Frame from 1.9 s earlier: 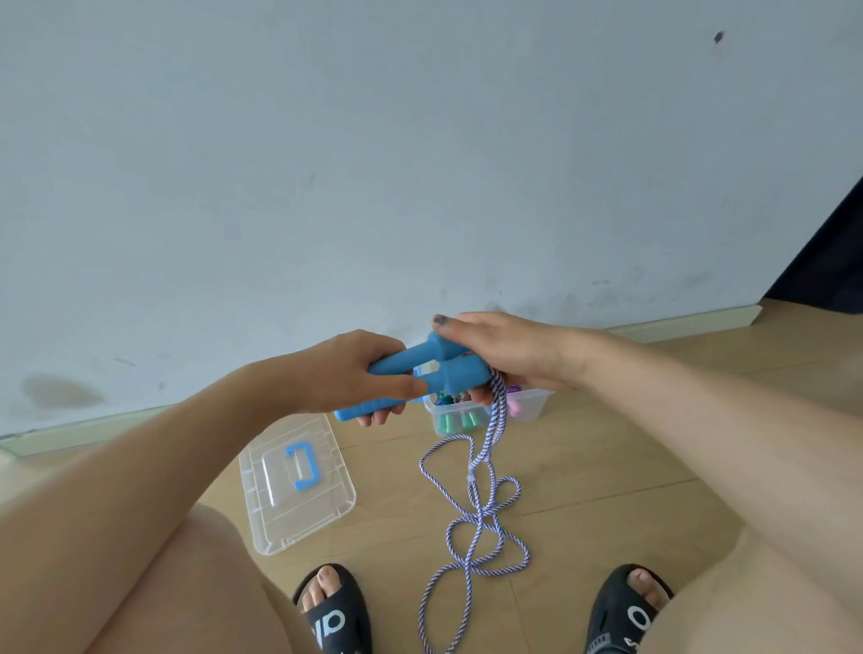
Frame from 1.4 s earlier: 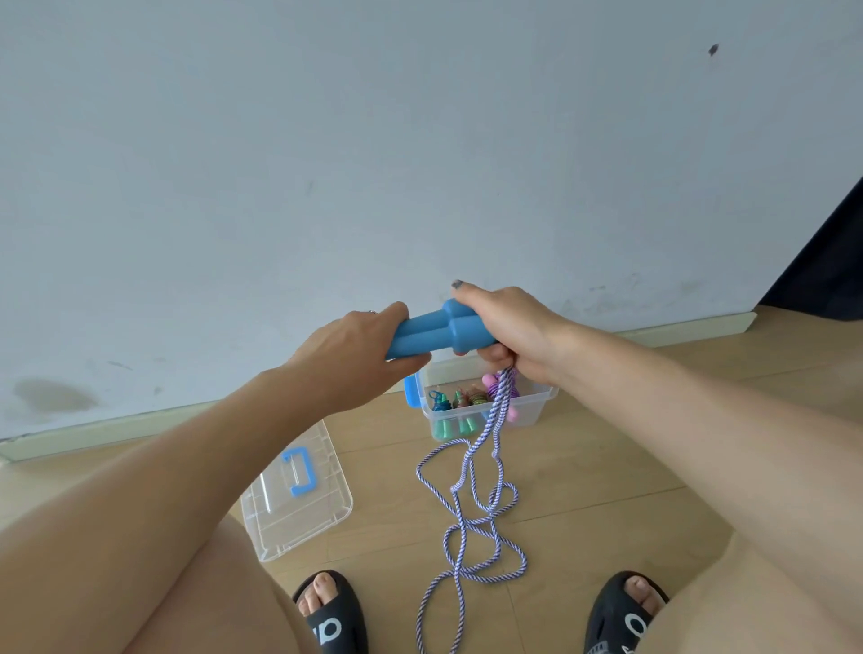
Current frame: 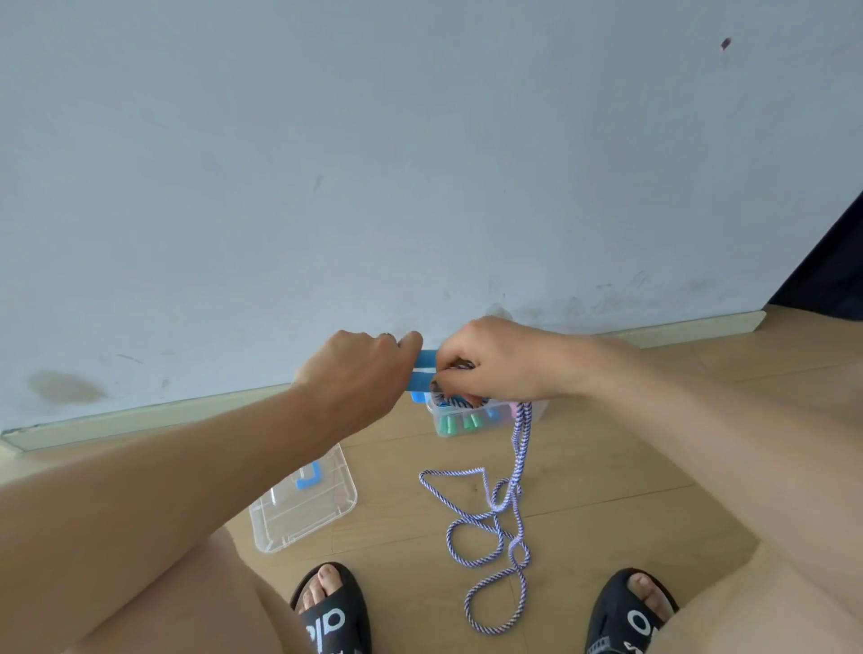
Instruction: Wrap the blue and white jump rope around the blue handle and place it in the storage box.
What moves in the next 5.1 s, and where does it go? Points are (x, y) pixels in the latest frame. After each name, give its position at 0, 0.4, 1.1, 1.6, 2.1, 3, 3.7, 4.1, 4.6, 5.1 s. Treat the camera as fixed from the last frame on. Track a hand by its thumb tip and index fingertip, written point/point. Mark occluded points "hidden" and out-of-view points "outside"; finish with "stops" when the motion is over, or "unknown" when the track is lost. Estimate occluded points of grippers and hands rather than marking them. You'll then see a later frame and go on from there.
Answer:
blue-handled striped jump rope: (429, 369) (484, 386) (398, 317) (424, 347) (392, 300) (450, 398) (427, 326) (401, 364) (477, 380) (409, 340)
left hand: (391, 353)/(401, 349) (406, 400)/(419, 373) (362, 339)/(347, 347) (385, 363)/(368, 366) (369, 342)/(344, 356) (395, 378)/(400, 364) (380, 337)/(372, 337) (365, 355)/(365, 350) (423, 383)/(416, 370) (364, 343)/(360, 338)
right hand: (437, 380)/(465, 397) (448, 351)/(475, 354) (459, 400)/(466, 357) (452, 392)/(449, 287) (482, 308)/(492, 318) (423, 366)/(432, 373) (454, 352)/(443, 366) (397, 339)/(453, 366) (429, 321)/(471, 346) (404, 386)/(453, 426)

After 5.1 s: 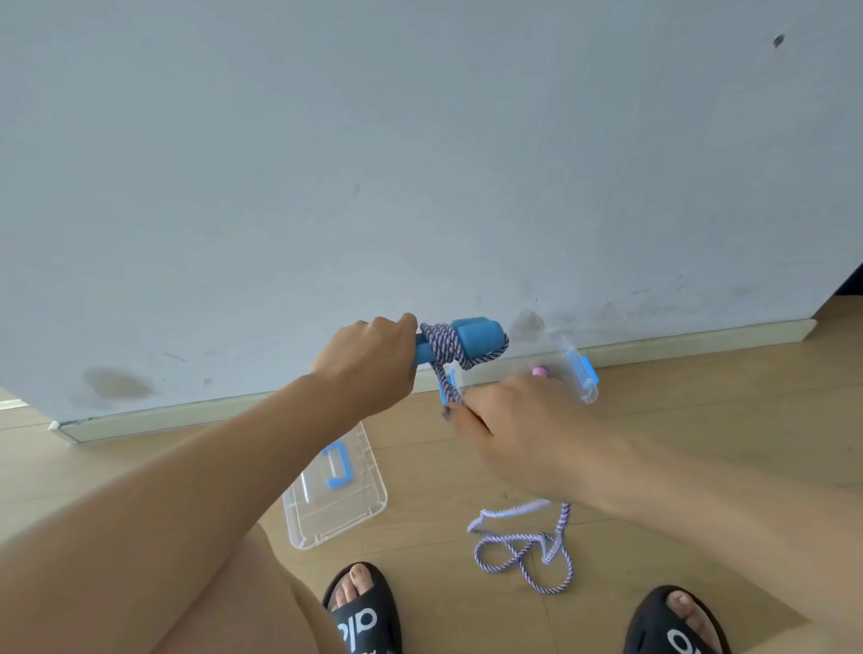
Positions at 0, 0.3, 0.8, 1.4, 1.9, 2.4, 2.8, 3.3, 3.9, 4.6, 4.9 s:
blue-handled striped jump rope: (449, 344) (491, 388) (524, 383) (447, 340) (500, 402) (487, 349) (442, 331) (479, 388) (403, 321) (484, 386) (437, 316)
left hand: (403, 346)/(399, 341) (437, 373)/(437, 371) (454, 386)/(455, 349) (405, 345)/(402, 319) (453, 386)/(466, 345) (446, 362)/(454, 304) (411, 360)/(408, 349) (442, 377)/(450, 363) (385, 351)/(379, 342) (457, 388)/(458, 372) (423, 356)/(414, 348)
right hand: (446, 389)/(495, 430) (445, 295)/(519, 312) (460, 324)/(503, 337) (479, 391)/(467, 404) (448, 305)/(520, 324) (474, 373)/(487, 379) (464, 362)/(508, 409) (455, 283)/(528, 292) (484, 346)/(516, 398) (456, 299)/(525, 321) (487, 332)/(519, 363)

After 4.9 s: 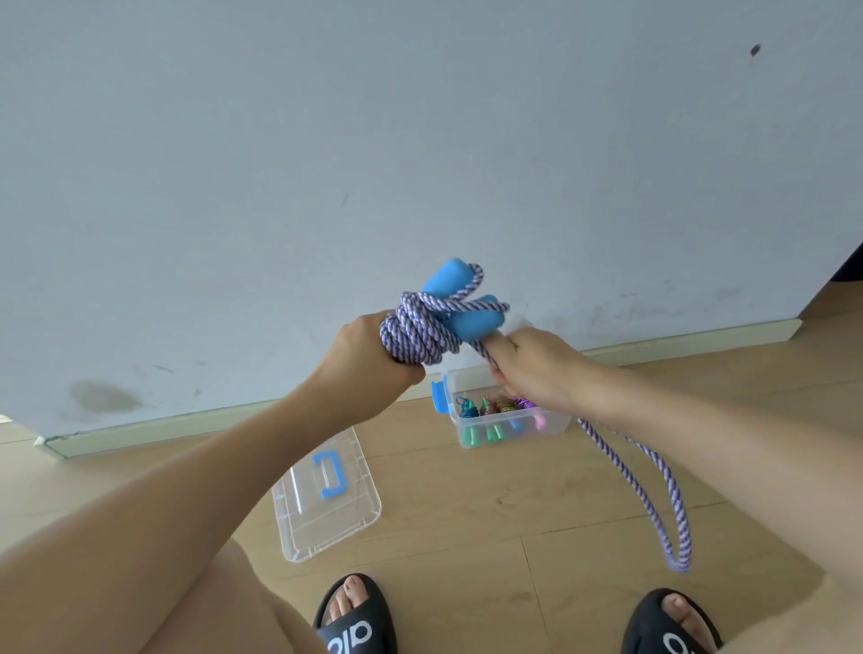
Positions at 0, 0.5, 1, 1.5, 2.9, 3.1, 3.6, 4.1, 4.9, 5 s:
blue-handled striped jump rope: (426, 326) (442, 384) (452, 364) (426, 316) (443, 337) (455, 345) (449, 324) (454, 312) (447, 316) (445, 314)
left hand: (413, 366)/(403, 359) (396, 387)/(405, 379) (423, 382)/(422, 379) (411, 369)/(404, 359) (399, 368)/(402, 367) (469, 390)/(435, 374) (476, 346)/(435, 367) (479, 321)/(444, 360) (472, 332)/(435, 363) (472, 330)/(435, 362)
right hand: (476, 341)/(508, 372) (430, 315)/(513, 328) (462, 330)/(493, 352) (488, 336)/(483, 381) (470, 316)/(494, 349) (477, 313)/(501, 343) (453, 327)/(483, 343) (492, 297)/(496, 314) (501, 308)/(495, 310) (497, 319)/(493, 320)

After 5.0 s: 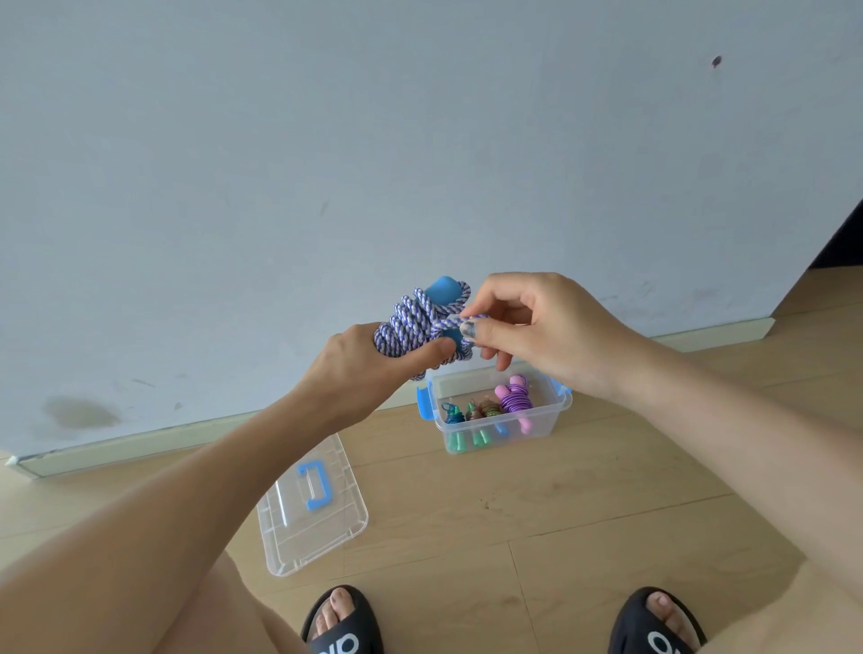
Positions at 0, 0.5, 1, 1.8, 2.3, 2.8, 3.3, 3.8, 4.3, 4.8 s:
blue-handled striped jump rope: (421, 322) (417, 329) (414, 329) (422, 328) (425, 338) (441, 375) (449, 371) (472, 338) (472, 331) (462, 390)
left hand: (448, 337)/(413, 370) (448, 350)/(402, 369) (443, 353)/(389, 368) (450, 348)/(406, 373) (455, 363)/(398, 377) (459, 404)/(405, 387) (468, 406)/(418, 396) (485, 361)/(442, 376) (493, 343)/(488, 379) (440, 387)/(432, 381)
right hand: (471, 327)/(467, 327) (469, 326)/(446, 338) (475, 324)/(495, 333) (487, 318)/(480, 310) (480, 324)/(466, 312) (442, 325)/(429, 338) (431, 324)/(438, 314) (468, 285)/(472, 268) (460, 327)/(463, 339) (454, 383)/(470, 398)

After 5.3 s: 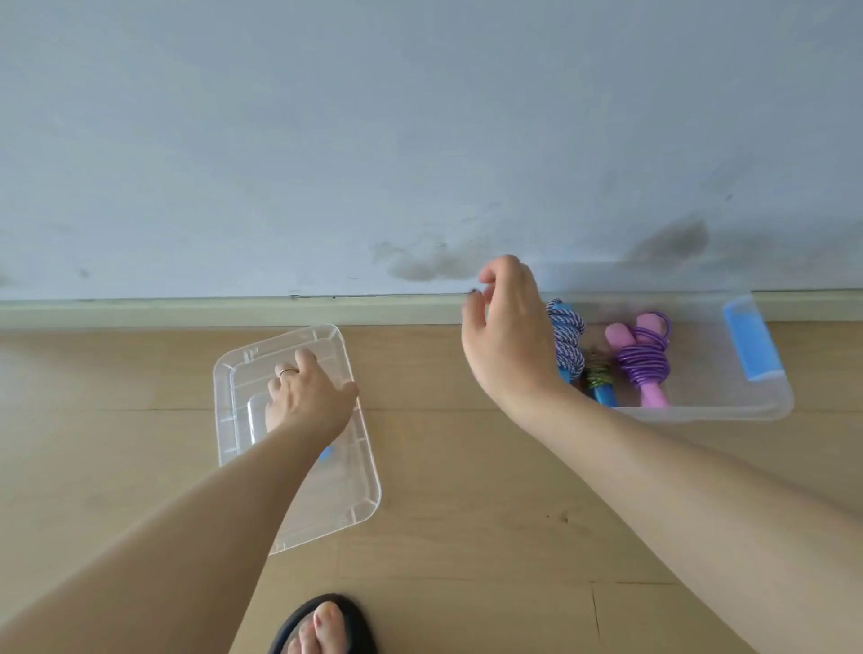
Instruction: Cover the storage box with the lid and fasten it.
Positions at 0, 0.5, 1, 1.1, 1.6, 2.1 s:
clear lid with blue handle: (297, 438) (268, 444) (167, 494) hidden outside (773, 357)
left hand: (350, 381)/(314, 366) (272, 450)/(215, 472) (253, 366)/(240, 357) (302, 328)/(313, 321) (607, 408)/(589, 301) (588, 398)/(503, 330)
right hand: (484, 289)/(485, 280) (343, 438)/(352, 418) (476, 198)/(458, 259) (621, 135)/(553, 226) (822, 346)/(809, 327) (781, 349)/(769, 332)

